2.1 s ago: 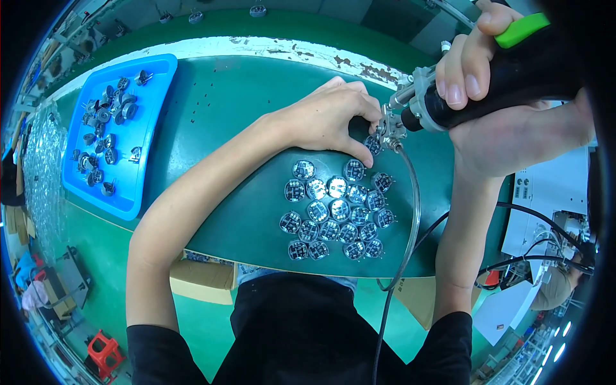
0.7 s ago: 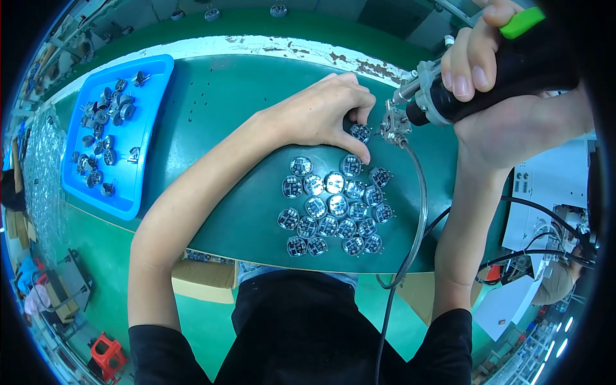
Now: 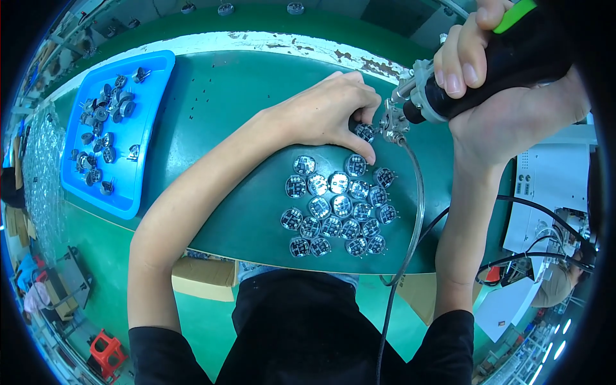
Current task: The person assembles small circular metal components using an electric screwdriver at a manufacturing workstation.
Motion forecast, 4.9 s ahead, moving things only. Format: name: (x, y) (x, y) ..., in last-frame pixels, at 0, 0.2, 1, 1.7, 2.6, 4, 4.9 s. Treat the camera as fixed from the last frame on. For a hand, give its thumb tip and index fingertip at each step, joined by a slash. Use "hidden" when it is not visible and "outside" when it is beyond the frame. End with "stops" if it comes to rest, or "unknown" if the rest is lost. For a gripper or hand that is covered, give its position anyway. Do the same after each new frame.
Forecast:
black and green electric screwdriver: (481, 69) (479, 67) (538, 96) (514, 86) (488, 74) (497, 83) (488, 65)
round metal plug component: (365, 133) (364, 133) (322, 156) stops
round metal plug component: hidden hidden (313, 9) (380, 136) (381, 137) (373, 130) (373, 131)
left hand: (366, 160)/(354, 119) (365, 159)/(353, 119) (332, 15)/(299, 3) (371, 154)/(375, 126) (374, 158)/(371, 125) (369, 153)/(363, 116) (373, 154)/(362, 117)

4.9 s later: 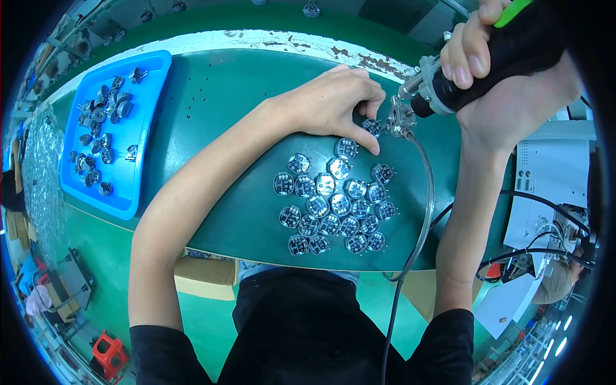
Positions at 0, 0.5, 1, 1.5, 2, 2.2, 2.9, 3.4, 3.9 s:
black and green electric screwdriver: (485, 60) (536, 118) (543, 96) (531, 94) (491, 70) (487, 69) (480, 59) (508, 83) (492, 70)
round metal plug component: (372, 128) (360, 147) (355, 163) stops
round metal plug component: hidden hidden (329, 14) (371, 121) (375, 136) (375, 136) (376, 137) (366, 127) (367, 127)
left hand: (371, 151)/(360, 114) (357, 151)/(349, 122) (346, 25)/(320, 10) (365, 135)/(374, 114) (367, 158)/(364, 126) (366, 160)/(362, 127) (369, 159)/(366, 126) (363, 155)/(357, 117) (366, 155)/(360, 116)

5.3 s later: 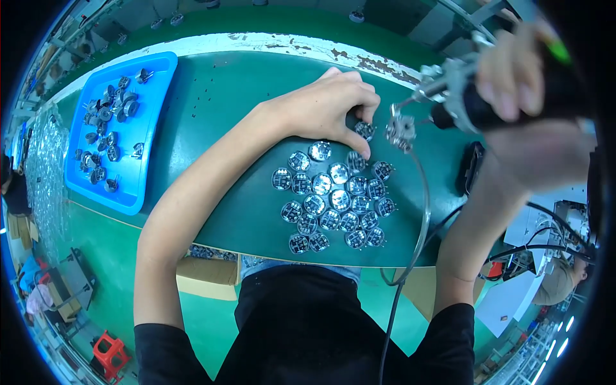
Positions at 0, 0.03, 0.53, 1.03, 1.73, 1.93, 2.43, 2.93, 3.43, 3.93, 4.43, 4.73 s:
black and green electric screwdriver: (518, 94) (529, 106) (527, 83) (533, 79) (504, 73) (492, 67) (485, 60) (475, 50) (509, 93) (495, 76) stops
round metal plug component: (364, 131) (365, 133) (354, 154) stops
round metal plug component: hidden hidden hidden (304, 7) (382, 128) (381, 128) (381, 128) (381, 127) (374, 124) stops
left hand: (363, 156)/(361, 121) (361, 158)/(360, 124) (285, 5)/outside (318, 16)/(303, 5) (372, 144)/(375, 117) (372, 142)/(374, 114) (373, 143)/(374, 114) (374, 144)/(370, 115) (370, 142)/(363, 112) stops

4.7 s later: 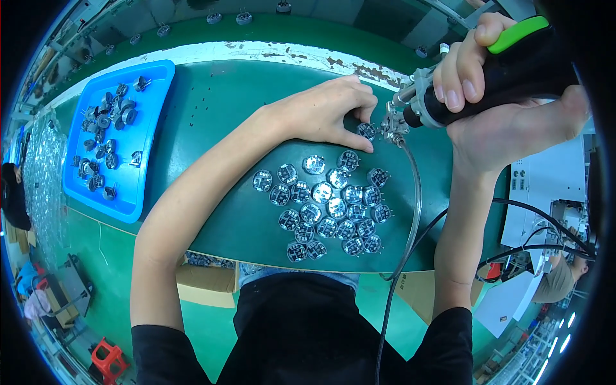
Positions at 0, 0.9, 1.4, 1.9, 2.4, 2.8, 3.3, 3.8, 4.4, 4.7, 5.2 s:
black and green electric screwdriver: (484, 79) (528, 134) (540, 107) (536, 101) (491, 73) (477, 68) (474, 66) (473, 65) (466, 58) (494, 75) (486, 74)
round metal plug component: (366, 131) (364, 138) (354, 160) stops
round metal plug component: (244, 18) (244, 18) (269, 16) (379, 106) (377, 139) (374, 138) (374, 138) (373, 138) (374, 138) (366, 135) (363, 132)
left hand: (366, 149)/(357, 119) (357, 157)/(355, 127) (290, 18)/(266, 6) (358, 119)/(366, 97) (359, 153)/(363, 127) (358, 152)/(360, 123) (359, 154)/(361, 127) (360, 153)/(362, 124) (359, 152)/(368, 126) (358, 153)/(359, 123) (358, 151)/(354, 117)

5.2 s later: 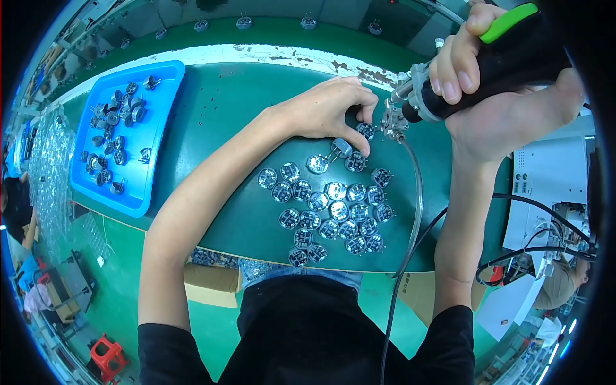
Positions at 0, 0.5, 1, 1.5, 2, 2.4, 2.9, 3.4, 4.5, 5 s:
black and green electric screwdriver: (478, 73) (464, 67) (459, 59) (516, 86) (516, 84) (504, 82) (474, 67) (466, 65) hidden hidden
round metal plug component: (365, 131) (364, 131) (357, 131) (344, 150) stops
round metal plug component: (308, 22) (308, 22) (308, 22) (308, 22) (354, 31) (389, 139) (382, 139) (381, 141) (376, 133) (372, 129)
left hand: (362, 153)/(358, 119) (363, 154)/(358, 120) (364, 153)/(358, 121) (346, 70)/(331, 52) (355, 40)/(332, 29) (369, 151)/(375, 128) (369, 153)/(367, 130) (369, 155)/(366, 130) (368, 152)/(364, 122) (371, 149)/(359, 117)

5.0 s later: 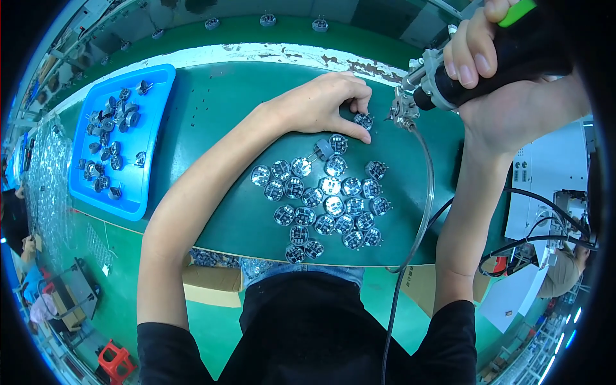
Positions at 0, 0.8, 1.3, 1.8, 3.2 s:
round metal plug component: (363, 121) (361, 122) (360, 122) (360, 123) (352, 153)
round metal plug component: (268, 19) (268, 19) (268, 19) (268, 19) (374, 132)

